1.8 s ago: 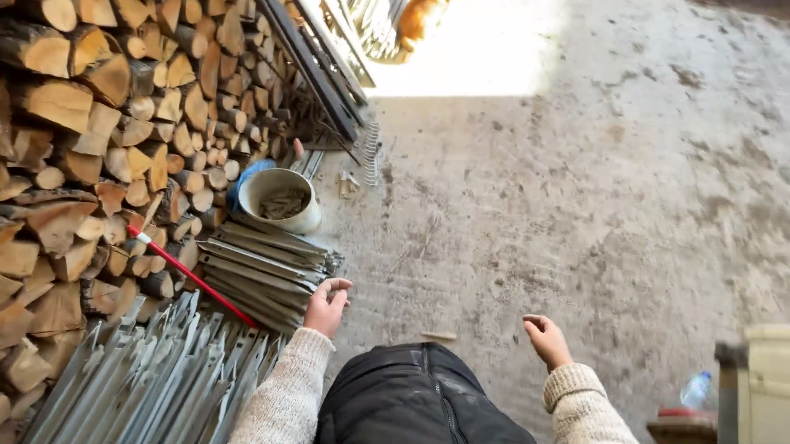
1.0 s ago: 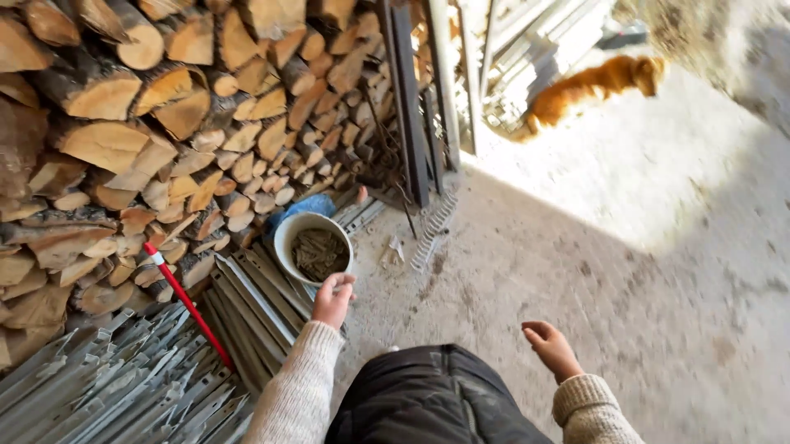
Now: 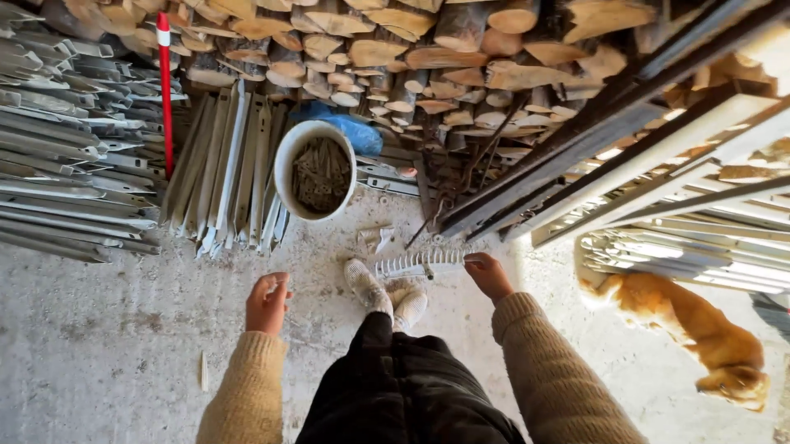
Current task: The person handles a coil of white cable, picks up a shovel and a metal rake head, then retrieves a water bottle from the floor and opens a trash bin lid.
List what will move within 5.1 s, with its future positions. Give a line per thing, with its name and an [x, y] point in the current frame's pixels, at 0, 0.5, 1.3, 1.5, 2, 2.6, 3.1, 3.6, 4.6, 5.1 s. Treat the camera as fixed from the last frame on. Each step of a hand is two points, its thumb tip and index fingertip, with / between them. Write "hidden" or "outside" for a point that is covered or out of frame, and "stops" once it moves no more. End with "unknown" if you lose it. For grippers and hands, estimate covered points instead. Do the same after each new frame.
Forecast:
rusty scrolled iron bar: [469, 173] [469, 173] [494, 177] [491, 174] [475, 185] [494, 157] [499, 143] [499, 146] [449, 176] [449, 176]
rusty scrolled iron bar: hidden [435, 141] [435, 141] [435, 141] [435, 141] [435, 141] [435, 141] [435, 141] [442, 143] [450, 152]
left hand: [283, 285]/[285, 280] [310, 286]/[312, 283] [357, 341]/[360, 337] [362, 336]/[364, 334] [357, 316]/[361, 314] [355, 313]/[359, 310] [364, 311]/[368, 309] [365, 306]/[368, 305] [405, 261]/[408, 260] [413, 247]/[416, 245]
right hand: [465, 268]/[464, 260] [451, 200]/[458, 194] [511, 138]/[517, 137] [497, 139]/[504, 135] [477, 164]/[470, 160] [497, 140]/[490, 136] [510, 125]/[503, 123] [501, 129]/[518, 118] [434, 136]/[446, 122] [453, 140]/[454, 135]

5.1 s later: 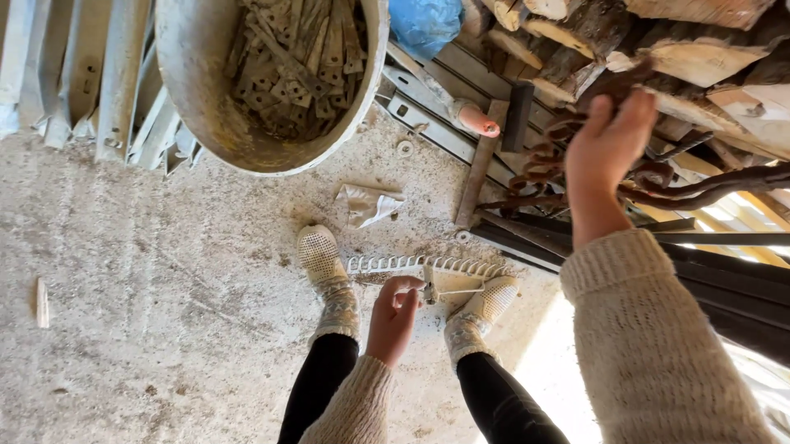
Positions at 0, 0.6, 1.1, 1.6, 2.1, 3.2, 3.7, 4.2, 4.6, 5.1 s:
metal rake head: [427, 266] [427, 266] [427, 266] [419, 267] [410, 256] [280, 140] [264, 105] [264, 107] [265, 111] [276, 111]
rusty scrolled iron bar: [580, 117] [631, 110] [570, 139] stops
left hand: [415, 292]/[423, 286] [427, 293]/[436, 288] [414, 288]/[421, 275] [384, 299]/[391, 287] [372, 301]/[378, 287] [248, 286]/[252, 269] [241, 266]/[244, 244] [251, 262]/[252, 242] [261, 265]/[253, 242] [282, 261]/[277, 241]
right hand: [618, 99]/[626, 88] [699, 103]/[722, 89] [599, 132]/[588, 112] [418, 283]/[429, 268] [423, 270]/[421, 270] [314, 79]/[289, 131] [295, 78]/[276, 110] [468, 119]/[500, 138] [474, 137]/[495, 155] [492, 134]/[497, 135]

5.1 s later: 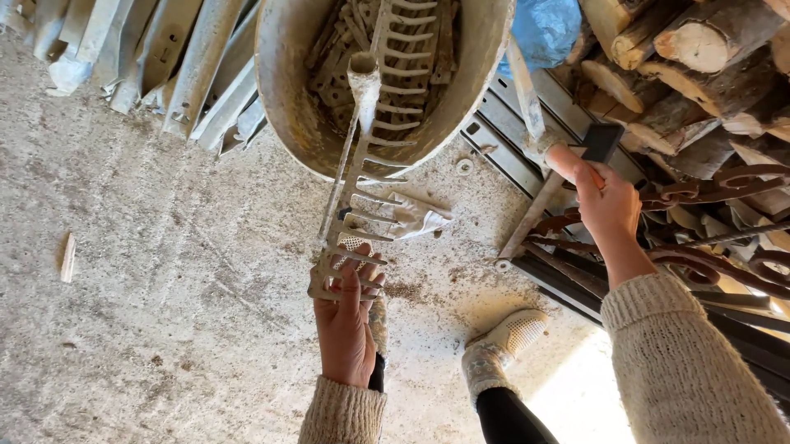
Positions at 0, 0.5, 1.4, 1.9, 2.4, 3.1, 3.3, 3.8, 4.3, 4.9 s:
metal rake head: [370, 111] [373, 107] [383, 111] [329, 270] outside outside outside hidden hidden hidden
pickaxe head with short broken handle: [546, 148] [545, 143] [585, 133] [593, 297] outside hidden hidden hidden hidden hidden
left hand: [350, 272]/[344, 247] [358, 272]/[351, 248] [371, 266]/[378, 246] [297, 414]/[319, 390] outside outside outside unknown
right hand: [580, 167]/[580, 168] [588, 167]/[578, 167] [656, 193]/[608, 203] [678, 344]/[653, 384] outside unknown

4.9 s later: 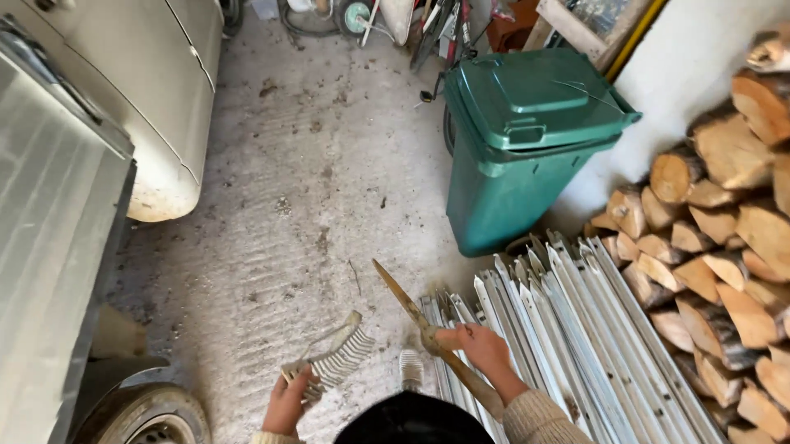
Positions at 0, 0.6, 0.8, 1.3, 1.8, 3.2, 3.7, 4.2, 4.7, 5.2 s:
metal rake head: [336, 358] [316, 177] [310, 121] [326, 44] outside outside outside outside outside outside
pickaxe head with short broken handle: [433, 339] [392, 150] [382, 105] [394, 44] outside outside outside outside outside outside
left hand: [306, 364]/[309, 366] [302, 176]/[302, 183] [294, 119]/[294, 129] [312, 39]/[311, 47] outside outside outside outside outside outside
right hand: [459, 324]/[459, 339] [414, 150]/[416, 165] [403, 112]/[405, 128] [412, 50]/[412, 67] [419, 1]/[418, 16] outside outside outside outside outside

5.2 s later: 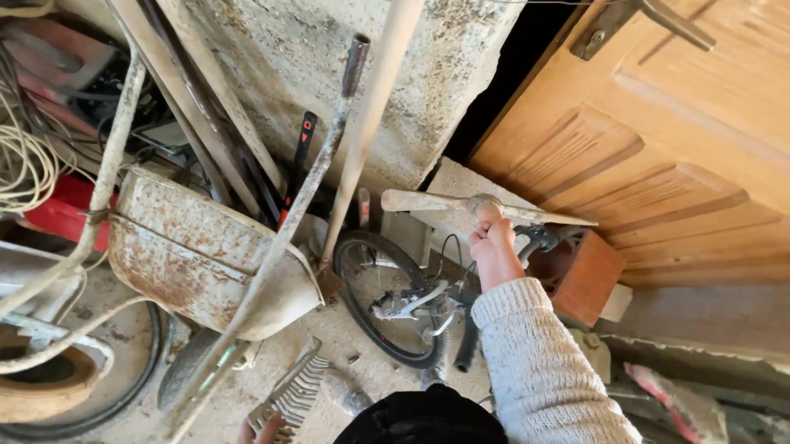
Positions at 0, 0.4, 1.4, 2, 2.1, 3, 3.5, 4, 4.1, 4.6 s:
metal rake head: [291, 390] [332, 354] [413, 268] [473, 217] [480, 202] [514, 188] [523, 188] stops
pickaxe head with short broken handle: [484, 210] [503, 211] stops
left hand: [281, 407]/[283, 415] [304, 385]/[309, 393] [393, 299]/[394, 303] [433, 255]/[427, 248] [421, 252]/[414, 241] [372, 348]/[377, 342] [378, 335]/[383, 329] [372, 344]/[377, 338] [373, 346]/[377, 340] [372, 355]/[377, 349]
right hand: [507, 223]/[487, 212] [516, 214]/[519, 208] [509, 208]/[506, 197] [506, 199]/[507, 185] [511, 189]/[514, 174] [521, 172]/[522, 167] [533, 171]/[536, 169] [525, 179]/[530, 178] [523, 179]/[528, 178] [526, 180]/[524, 169]

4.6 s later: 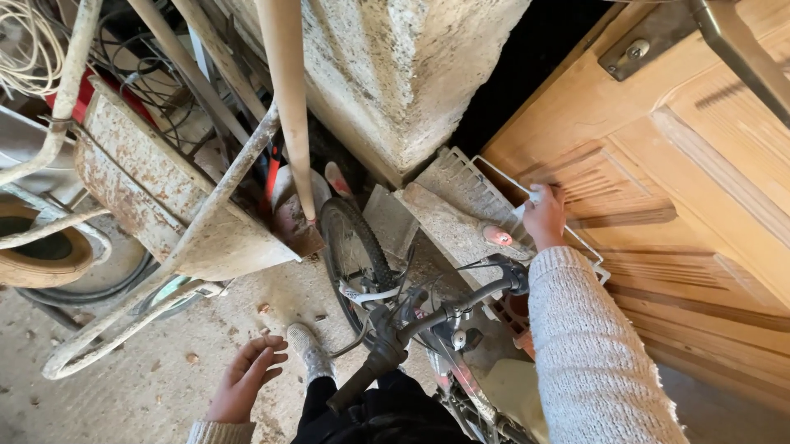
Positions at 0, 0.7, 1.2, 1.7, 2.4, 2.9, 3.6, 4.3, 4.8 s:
metal rake head: [518, 216] [522, 213] [522, 216] [523, 217] [499, 213] [469, 216] [462, 205] [377, 274] hidden
left hand: [270, 349]/[281, 342] [259, 364]/[272, 357] [261, 379]/[272, 373] [271, 369]/[281, 363] [271, 361]/[282, 357] [267, 371]/[278, 365] [257, 384]/[267, 375] outside outside
right hand: [528, 201]/[532, 187] [520, 217]/[521, 209] [500, 239]/[531, 225] [500, 232]/[528, 220] [505, 231]/[513, 210] [472, 223]/[474, 201] [479, 205]/[477, 193] [348, 300]/[336, 287] outside

